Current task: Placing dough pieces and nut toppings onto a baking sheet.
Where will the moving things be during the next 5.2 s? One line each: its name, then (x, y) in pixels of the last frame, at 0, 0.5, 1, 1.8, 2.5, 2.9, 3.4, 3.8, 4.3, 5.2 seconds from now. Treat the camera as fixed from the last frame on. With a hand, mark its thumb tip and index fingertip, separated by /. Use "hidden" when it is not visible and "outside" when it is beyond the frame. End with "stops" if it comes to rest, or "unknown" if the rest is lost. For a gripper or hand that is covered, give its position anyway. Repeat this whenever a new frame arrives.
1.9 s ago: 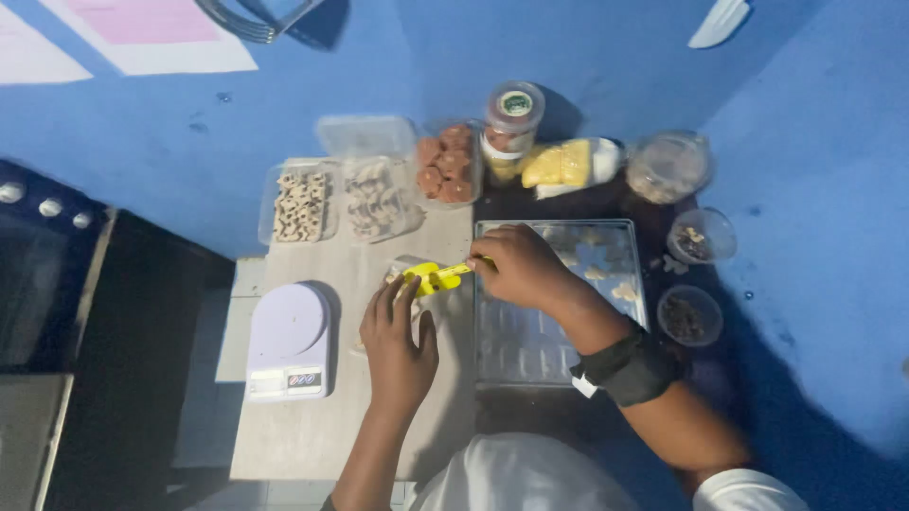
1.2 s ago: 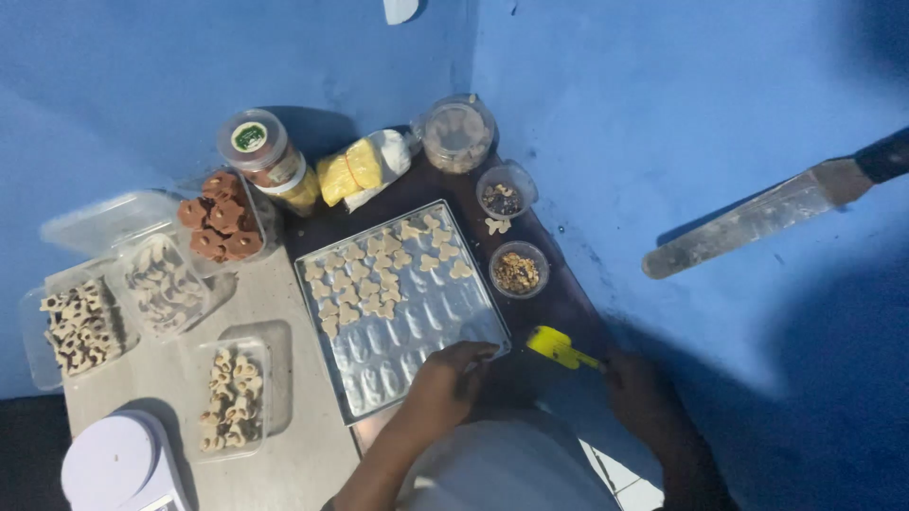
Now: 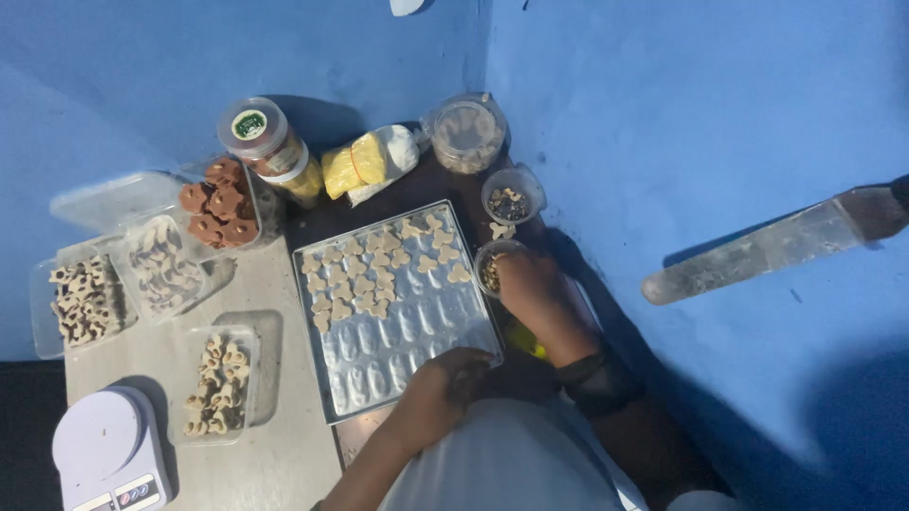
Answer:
left hand: (473, 382)/(489, 357) (468, 379)/(483, 353) (460, 373)/(473, 348) (453, 363)/(464, 345) (434, 363)/(443, 340) (431, 374)/(439, 348) (434, 385)/(429, 355) (435, 373)/(439, 354) stops
right hand: (505, 273)/(502, 272) (510, 269)/(503, 262) (504, 269)/(498, 261) (453, 267)/(442, 265) (446, 276)/(441, 276) (440, 271)/(439, 268) (442, 275)/(441, 270) (443, 268)/(442, 264) (486, 248)/(484, 243) (498, 272)/(497, 263)

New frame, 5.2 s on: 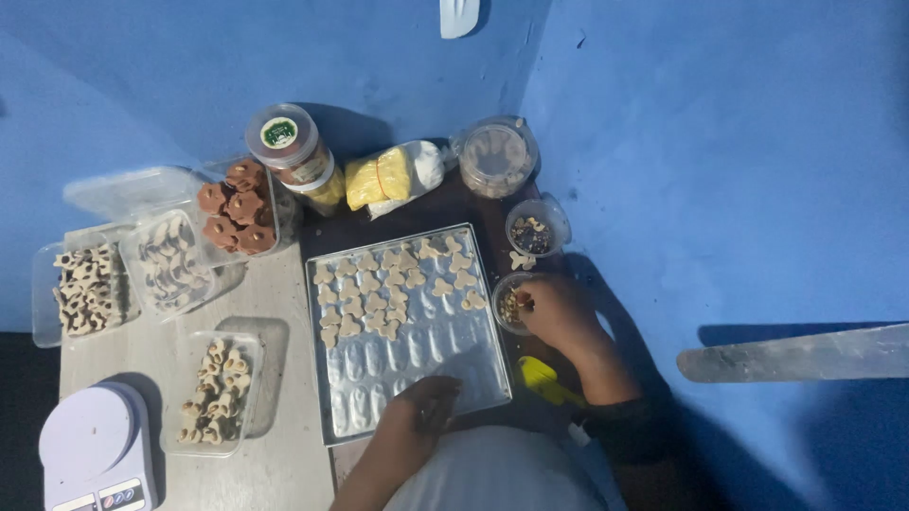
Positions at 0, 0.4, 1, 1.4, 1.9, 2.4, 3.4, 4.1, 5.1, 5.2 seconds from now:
yellow spatula: (550, 385) (550, 385) (550, 385) (550, 385) (550, 385) (550, 385) (550, 385) (590, 403) (549, 361) (518, 347)
left hand: (450, 409)/(455, 387) (448, 407)/(454, 387) (448, 410)/(451, 391) (446, 407)/(452, 391) (446, 412)/(453, 391) (446, 408)/(450, 391) (474, 436)/(484, 412) (569, 468)/(592, 436) (481, 430)/(489, 401) (463, 435)/(474, 403)
right hand: (522, 309)/(521, 298) (492, 295)/(490, 287) (476, 303)/(470, 303) (474, 299)/(470, 300) (471, 303)/(468, 298) (470, 303)/(468, 298) (564, 354)/(563, 340) (612, 464)/(615, 431) (563, 375)/(559, 352) (540, 362)/(527, 329)

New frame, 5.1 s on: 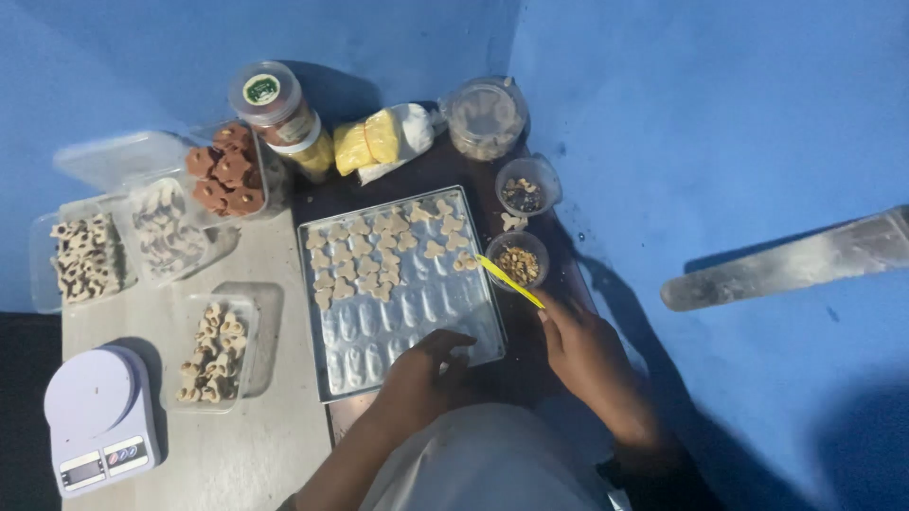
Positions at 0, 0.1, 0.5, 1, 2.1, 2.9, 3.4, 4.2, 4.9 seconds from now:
yellow spatula: (523, 291) (494, 276) (477, 262) (493, 301) (470, 272) (372, 302) (357, 314) (230, 327) (202, 321)
pale three-lobed dough piece: (464, 261) (464, 261) (460, 258) (430, 294) (425, 292) (332, 314) (323, 321) (201, 361) (212, 364)
left hand: (461, 366)/(470, 340) (444, 372)/(455, 343) (424, 376)/(429, 352) (422, 380)/(430, 356) (396, 390)/(392, 367) (349, 426)/(351, 395) (313, 431)/(322, 400) (170, 391)/(165, 352) (209, 396)/(203, 356)
right hand: (541, 314)/(538, 292) (519, 300)/(505, 270) (509, 293)/(491, 266) (515, 312)/(508, 309) (489, 258)/(489, 256) (394, 295)/(389, 293) (388, 308)/(379, 302) (254, 303)/(245, 302) (235, 293)/(231, 294)

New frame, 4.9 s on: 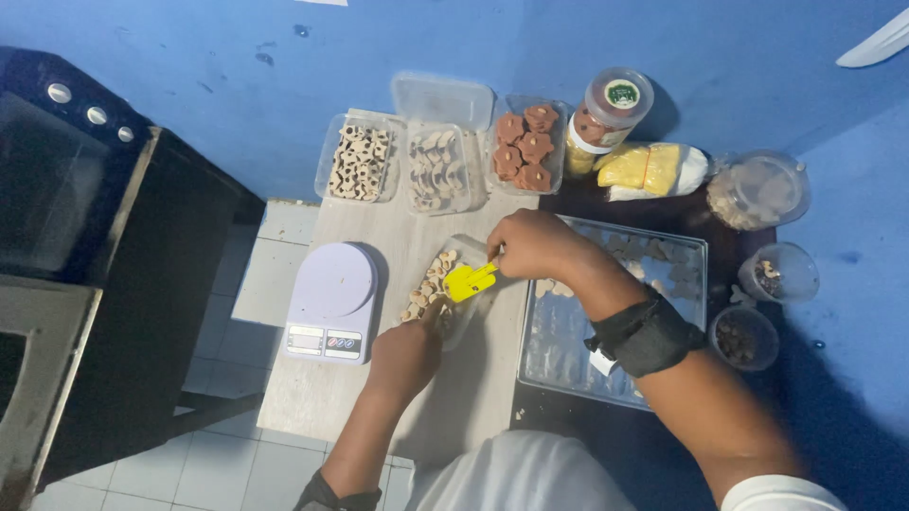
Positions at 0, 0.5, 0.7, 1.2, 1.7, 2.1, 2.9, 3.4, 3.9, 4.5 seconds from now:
yellow spatula: (480, 275) (552, 312) (608, 337) (745, 427) (758, 445) stops
left hand: (432, 334)/(437, 296) (497, 353)/(500, 312) (536, 376)/(542, 337) (613, 402)/(618, 370) (645, 427)/(646, 402) (671, 428)/(670, 414) (660, 439)/(658, 422) (649, 448)/(652, 424) stops
right hand: (506, 262)/(496, 258) (586, 319)/(577, 308) (636, 354)/(631, 348) (763, 457)/(758, 455) (791, 390)/(792, 377) (775, 359)/(770, 345) (757, 359)/(753, 347) (758, 354)/(757, 346) (759, 353)/(754, 339) (756, 347)/(747, 338)

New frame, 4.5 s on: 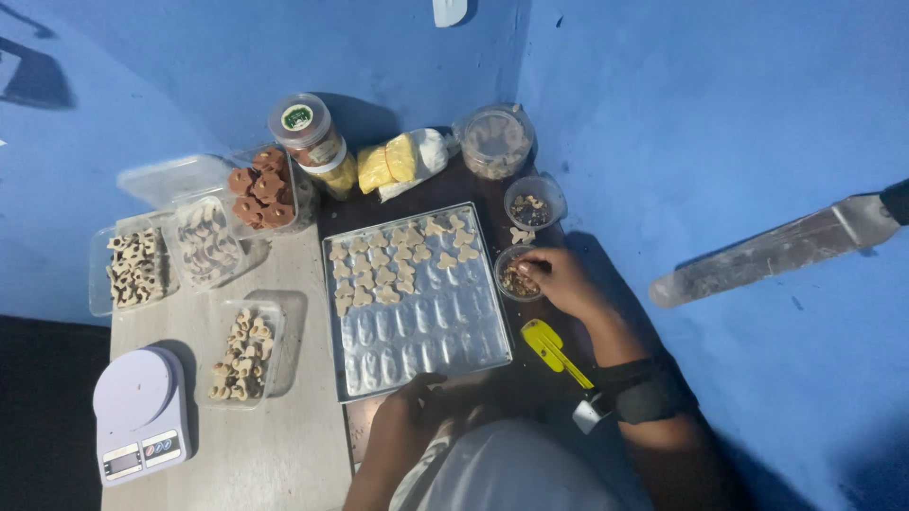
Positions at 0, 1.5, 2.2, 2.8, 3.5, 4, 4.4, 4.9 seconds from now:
left hand: (441, 400)/(439, 379) (419, 393)/(415, 371) (415, 394)/(411, 375) (413, 398)/(415, 378) (493, 358)/(490, 357) (517, 331)/(533, 286) (516, 346)/(512, 302) (524, 400)/(536, 370)
right hand: (520, 269)/(516, 265) (455, 252)/(455, 248) (455, 255)/(453, 250) (459, 258)/(458, 244) (529, 285)/(530, 274) (541, 279)/(529, 265) (525, 279)/(530, 270) (533, 284)/(531, 274)

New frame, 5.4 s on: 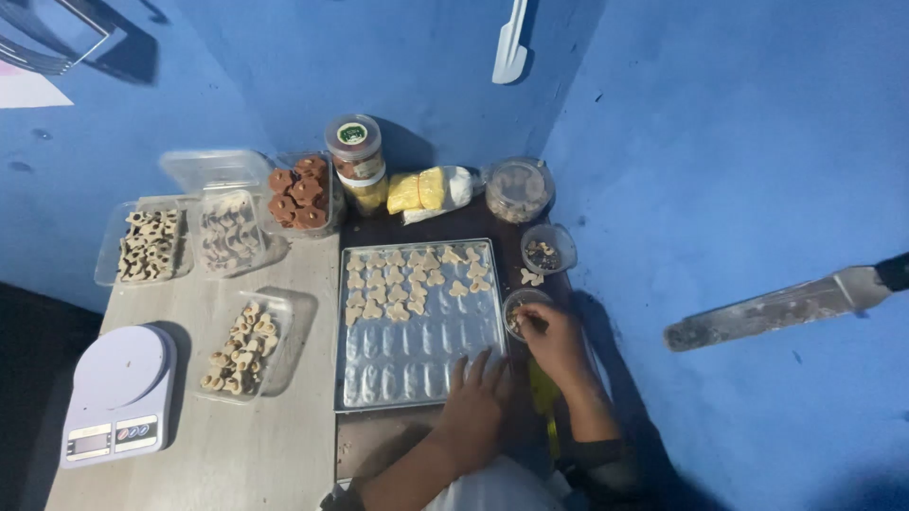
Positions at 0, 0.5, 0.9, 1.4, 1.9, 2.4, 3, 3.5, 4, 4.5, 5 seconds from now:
yellow spatula: (545, 396) (545, 396) (545, 396) (545, 396) (545, 396) (545, 396) (545, 396) (545, 396) (552, 418) (527, 330) (502, 287)
left hand: (499, 430)/(508, 369) (454, 367)/(457, 329) (438, 357)/(443, 325) (435, 361)/(441, 324) (435, 365)/(438, 325) (439, 362)/(440, 324) (444, 362)/(446, 322) (496, 382)/(509, 352) (521, 419)/(543, 391) (451, 388)/(439, 353) (437, 397)/(428, 354)
right hand: (519, 318)/(519, 310) (480, 283)/(478, 275) (478, 284)/(477, 276) (477, 281)/(474, 275) (478, 277)/(472, 275) (475, 281)/(474, 278) (479, 278)/(473, 272) (544, 358)/(542, 348) (550, 446)/(559, 435) (539, 349)/(538, 332) (512, 301)/(503, 286)

